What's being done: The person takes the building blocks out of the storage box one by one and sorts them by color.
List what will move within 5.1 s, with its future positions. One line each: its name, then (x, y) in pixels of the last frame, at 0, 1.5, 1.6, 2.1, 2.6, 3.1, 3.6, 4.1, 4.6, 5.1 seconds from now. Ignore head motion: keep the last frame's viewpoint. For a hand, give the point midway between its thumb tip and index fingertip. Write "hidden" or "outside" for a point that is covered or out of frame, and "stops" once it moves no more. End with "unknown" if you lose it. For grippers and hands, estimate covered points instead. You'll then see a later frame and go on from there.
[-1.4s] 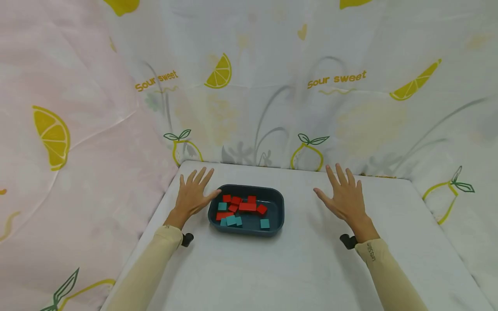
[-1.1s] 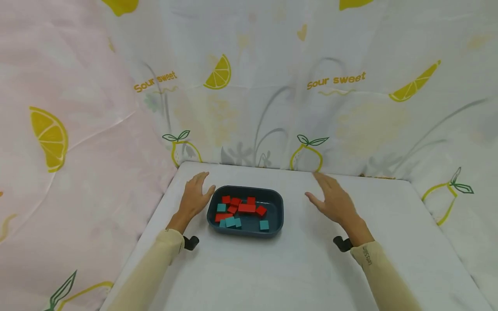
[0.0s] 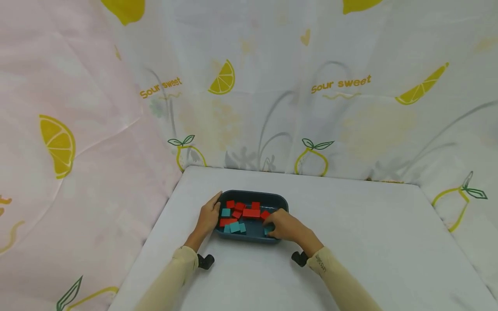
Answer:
teal cube block: (268, 231) (310, 211) (310, 211) (308, 215) stops
teal cube block: (234, 227) (234, 227) (234, 227) (234, 227) (234, 227) (234, 227) (234, 227) (235, 228) (252, 218) (287, 200)
right hand: (261, 233) (306, 210) (305, 211) (304, 214) (283, 202) (245, 218) (237, 231) (234, 232) (245, 221) (279, 203)

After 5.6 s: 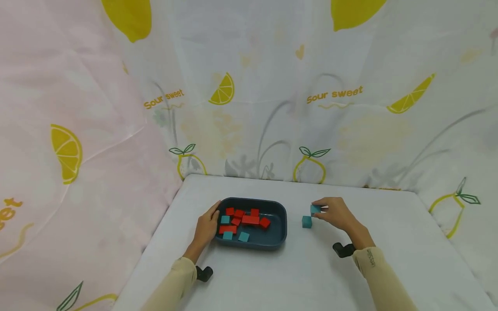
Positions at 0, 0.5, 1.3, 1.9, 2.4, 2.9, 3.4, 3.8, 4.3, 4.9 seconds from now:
teal cube block: (315, 210) (317, 218) (313, 222) stops
teal cube block: (244, 237) (244, 237) (244, 237) (244, 237) (244, 237) (242, 237) (243, 236) (245, 236) (264, 216) (310, 207)
right hand: (309, 210) (311, 220) (307, 222) (283, 208) (244, 223) (235, 236) (234, 239) (235, 238) (257, 215) (303, 206)

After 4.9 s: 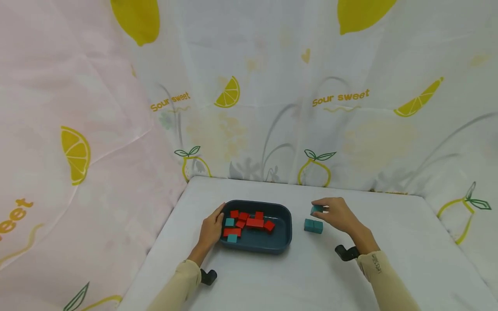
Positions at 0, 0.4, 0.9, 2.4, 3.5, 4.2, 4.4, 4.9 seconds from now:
teal cube block: (316, 210) (329, 221) (329, 226) stops
teal cube block: (232, 238) (232, 238) (232, 238) (232, 238) (231, 238) (233, 238) (233, 237) (248, 226)
right hand: (308, 210) (322, 219) (321, 225) (310, 211) (228, 236) (227, 241) (227, 239) (243, 227)

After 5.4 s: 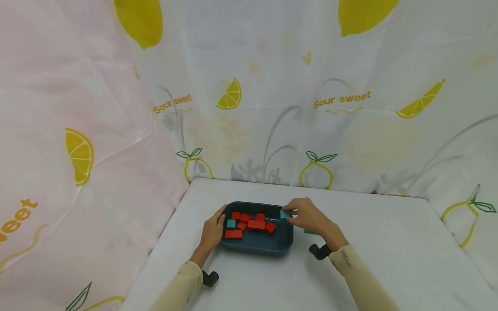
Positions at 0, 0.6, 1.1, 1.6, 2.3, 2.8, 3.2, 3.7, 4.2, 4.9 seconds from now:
teal cube block: (286, 213) (329, 218) (342, 225) (338, 228) (337, 231) stops
right hand: (281, 216) (327, 219) (339, 226) (336, 229) (335, 231) (332, 227) (314, 214) (271, 209) (238, 216) (226, 223)

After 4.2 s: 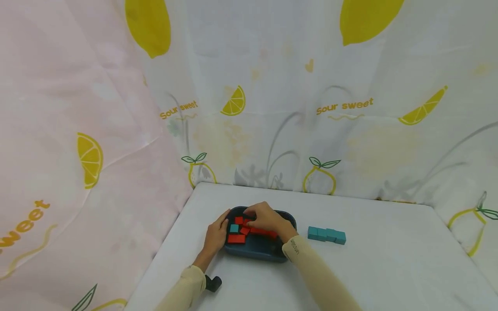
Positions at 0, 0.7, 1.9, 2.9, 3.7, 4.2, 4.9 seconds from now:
teal cube block: (234, 228) (233, 229) (231, 229) (242, 219) (297, 207) (343, 223) (352, 241)
right hand: (241, 220) (229, 227) (232, 232) (236, 222) (293, 208) (338, 223) (348, 243)

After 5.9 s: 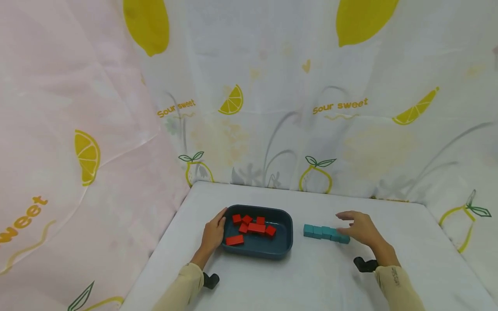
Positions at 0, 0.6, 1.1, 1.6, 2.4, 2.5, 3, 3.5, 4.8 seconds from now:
red cube block: (271, 231) (271, 231) (271, 231) (269, 229) (284, 218) (290, 217) (306, 232) (307, 251) (308, 259)
right hand: (332, 224) (275, 212) (265, 225) (264, 235) (277, 222) (284, 222) (300, 234) (301, 253) (290, 226)

